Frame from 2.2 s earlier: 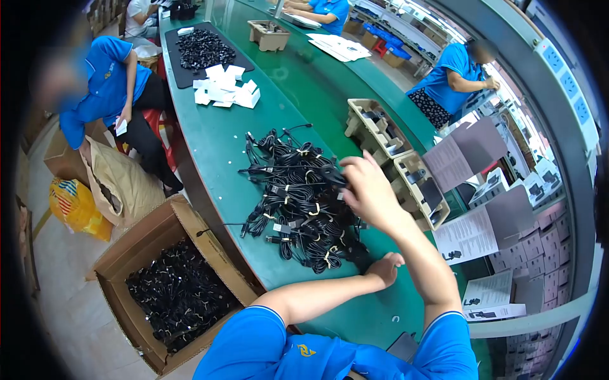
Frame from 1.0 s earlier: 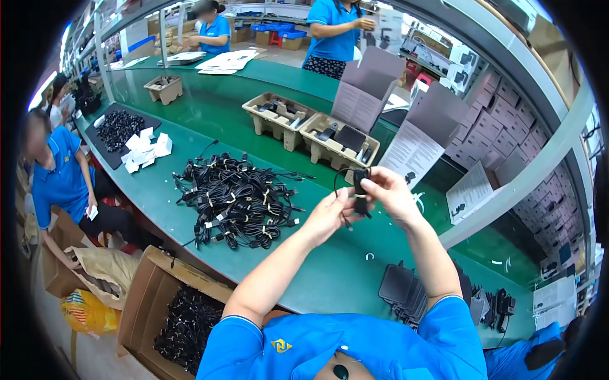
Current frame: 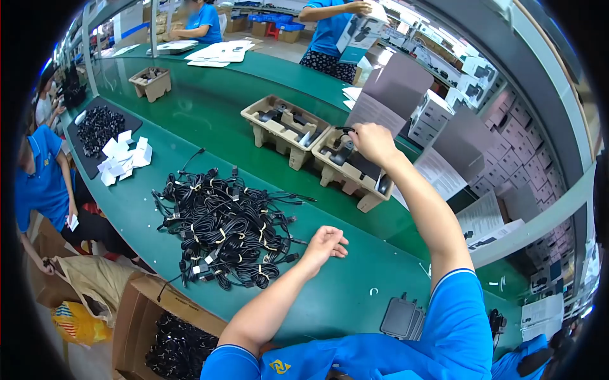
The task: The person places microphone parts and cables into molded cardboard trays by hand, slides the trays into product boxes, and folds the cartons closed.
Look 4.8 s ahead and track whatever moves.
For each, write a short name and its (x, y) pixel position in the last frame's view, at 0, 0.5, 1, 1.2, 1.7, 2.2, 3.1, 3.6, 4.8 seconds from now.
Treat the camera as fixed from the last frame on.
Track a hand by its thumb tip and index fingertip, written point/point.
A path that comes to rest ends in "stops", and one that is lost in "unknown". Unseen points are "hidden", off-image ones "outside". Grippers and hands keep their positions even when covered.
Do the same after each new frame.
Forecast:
coiled black USB cable: (348, 131) (345, 141) (342, 149) (341, 147) (343, 154) hidden hidden hidden hidden
left hand: (340, 231)/(340, 234) (342, 230)/(342, 230) (340, 232)/(340, 227) (341, 231)/(340, 228) (341, 231)/(341, 229) (341, 235)/(341, 231) (342, 235)/(343, 232) (335, 241)/(337, 236) (338, 249)/(339, 244)
right hand: (354, 136)/(359, 136) (346, 139)/(348, 141) (336, 138)/(345, 137) (331, 145)/(335, 142) (340, 160)/(344, 152) (351, 167)/(352, 162) (365, 175)/(353, 165) (369, 182)/(359, 165) (217, 170)/(223, 171)

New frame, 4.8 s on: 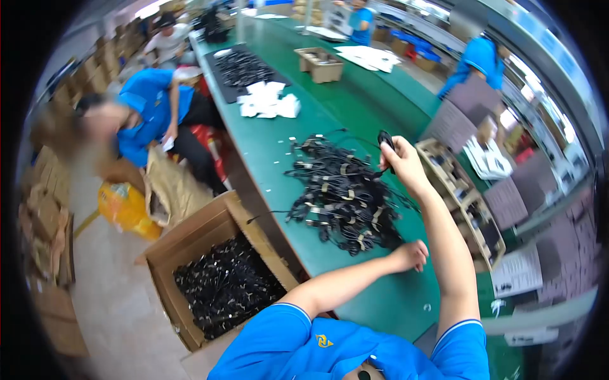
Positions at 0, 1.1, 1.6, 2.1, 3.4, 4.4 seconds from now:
coiled black USB cable: (385, 150) (463, 315) (444, 281) (438, 286) (419, 238) (434, 237)
black square pop filter: hidden (491, 365) (474, 355) (489, 328) (476, 196) (490, 227)
left hand: (422, 258)/(424, 255) (477, 297)/(473, 308) (449, 282)/(446, 289) (452, 287)/(445, 297) (428, 243)/(427, 230) (432, 228)/(430, 234)
right hand: (381, 144)/(382, 148) (475, 324)/(482, 308) (461, 360)/(487, 345) (494, 346)/(495, 338) (486, 182)/(482, 177) (437, 247)/(439, 230)

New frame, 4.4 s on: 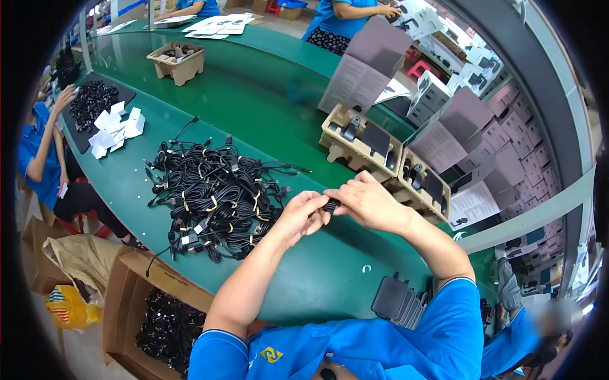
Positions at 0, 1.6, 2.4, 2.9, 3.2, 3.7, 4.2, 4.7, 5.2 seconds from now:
coiled black USB cable: (330, 204) (352, 121) (363, 128) (377, 136) (377, 136) (377, 136) (391, 145) (404, 153) (386, 147)
black square pop filter: (376, 139) (376, 139) (376, 139) (376, 139) (376, 139) (376, 139) (437, 167) (452, 181) (444, 177)
molded cardboard tray with microphone parts: (362, 142) (362, 142) (362, 142) (362, 142) (362, 142) (362, 142) (403, 164) (414, 168) (403, 165)
white and teal product box: (360, 76) (360, 76) (360, 76) (360, 76) (393, 93) (358, 59) (348, 117) (333, 115) (332, 118)
left hand: (322, 195)/(325, 201) (311, 190)/(313, 191) (319, 198)/(319, 196) (388, 131)/(389, 118) (387, 71)/(378, 55) (351, 49)/(348, 44) (365, 160)/(379, 138) (360, 145)/(364, 123) (358, 108)/(344, 114)
right hand: (338, 216)/(331, 195) (350, 114)/(351, 119) (371, 139)/(376, 131) (390, 161)/(396, 151) (392, 163)/(399, 152) (395, 164)/(401, 154) (399, 166)/(403, 157) (428, 181)/(438, 173) (428, 177)/(437, 170)

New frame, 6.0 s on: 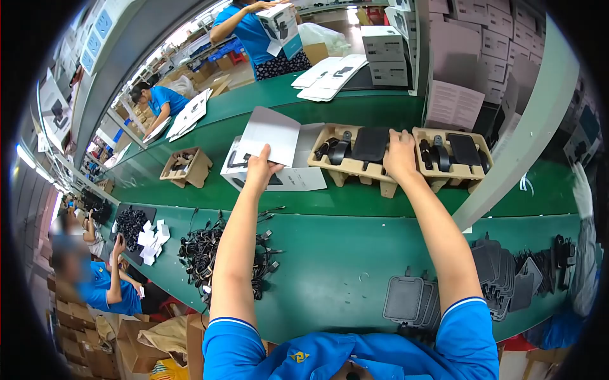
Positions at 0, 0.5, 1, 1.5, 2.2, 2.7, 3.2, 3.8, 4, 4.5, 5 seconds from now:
coiled black USB cable: (324, 149) (321, 155) (312, 168) (315, 159) hidden hidden hidden hidden hidden (338, 156) (339, 151)
black square pop filter: (370, 144) (371, 152) (360, 155) (363, 153) (362, 151) (362, 146) (369, 143) (372, 150) (374, 149) (388, 146) (388, 146)
molded cardboard tray with microphone parts: (357, 153) (359, 159) (350, 165) (355, 161) (357, 160) (357, 155) (363, 153) (364, 157) (367, 156) (379, 153) (379, 153)
white and teal product box: (268, 161) (266, 162) (272, 156) (266, 161) (280, 158) (283, 159) (287, 152) (304, 148) (311, 147) (298, 153) (292, 153)
left hand: (268, 144)/(271, 144) (269, 145)/(274, 145) (277, 144)/(285, 146) (281, 148)/(286, 149) (245, 149)/(239, 151) (247, 149)/(238, 151) (252, 147)/(247, 149) (307, 158)/(302, 127) (348, 154)/(338, 132) (317, 133)/(314, 135) (320, 133)/(320, 134)
right hand: (390, 150)/(398, 129) (394, 163)/(397, 152) (385, 161)/(383, 150) (388, 161)/(389, 144) (384, 157)/(389, 139) (385, 152)/(388, 134) (391, 153)/(399, 137) (396, 158)/(405, 143) (399, 157)/(413, 141) (345, 163)/(340, 151) (349, 157)/(338, 148)

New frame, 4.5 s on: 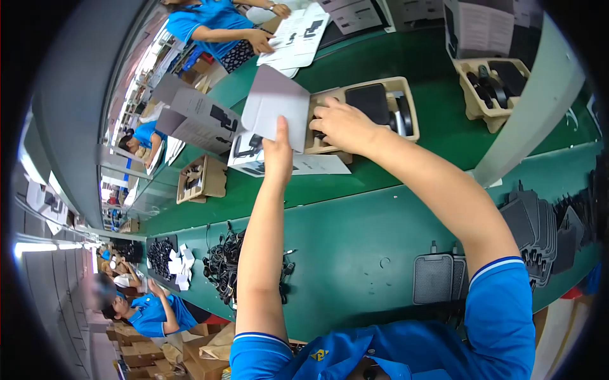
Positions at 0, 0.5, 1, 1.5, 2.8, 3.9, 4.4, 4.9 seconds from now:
coiled black USB cable: (318, 131) (313, 127) (325, 115) (334, 116) (344, 125) (378, 115) (354, 126) (342, 127)
black square pop filter: (367, 103) (367, 103) (367, 103) (387, 99) (386, 110) (409, 112) (396, 117) (380, 120)
molded cardboard tray with microphone parts: (362, 114) (362, 114) (362, 114) (377, 110) (379, 118) (397, 122) (384, 124) (372, 128)
white and teal product box: (268, 147) (262, 149) (265, 146) (278, 138) (283, 129) (315, 125) (309, 128) (298, 132)
left hand: (279, 117)/(281, 118) (282, 116)/(288, 115) (309, 118)/(305, 116) (315, 113)/(312, 115) (261, 126)/(250, 125) (348, 171)/(319, 152) (336, 184)/(333, 157) (318, 172)/(301, 163)
right hand: (326, 140)/(315, 127) (327, 131)/(310, 125) (343, 134)/(323, 132) (403, 90)/(421, 76) (418, 97)/(426, 96) (430, 112)/(433, 112) (424, 120)/(439, 110) (411, 126)/(428, 109)

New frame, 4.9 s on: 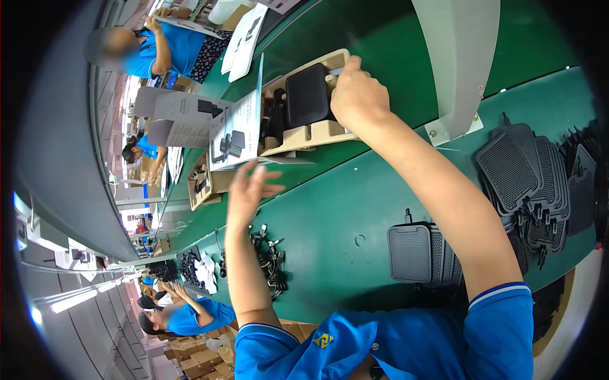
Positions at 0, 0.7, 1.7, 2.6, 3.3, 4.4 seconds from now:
coiled black USB cable: (267, 119) hidden hidden hidden (280, 95) (290, 95)
black square pop filter: (307, 95) (299, 95) (340, 69) (346, 70) (334, 70) (340, 72)
molded cardboard tray with microphone parts: (304, 105) (297, 105) (345, 85) (345, 85) (325, 83) (333, 84)
white and teal product box: (236, 136) (227, 127) (259, 135) (252, 133) (246, 136) (245, 136)
left hand: (262, 168)/(252, 161) (259, 119)/(244, 118) (219, 147)/(222, 145) (255, 133)/(233, 120) (236, 100)/(241, 94) (255, 98)/(253, 95)
right hand: (341, 90)/(359, 64) (330, 85)/(350, 62) (362, 55)/(364, 40) (379, 62)/(392, 43) (376, 63)/(379, 42) (386, 77)/(396, 38)

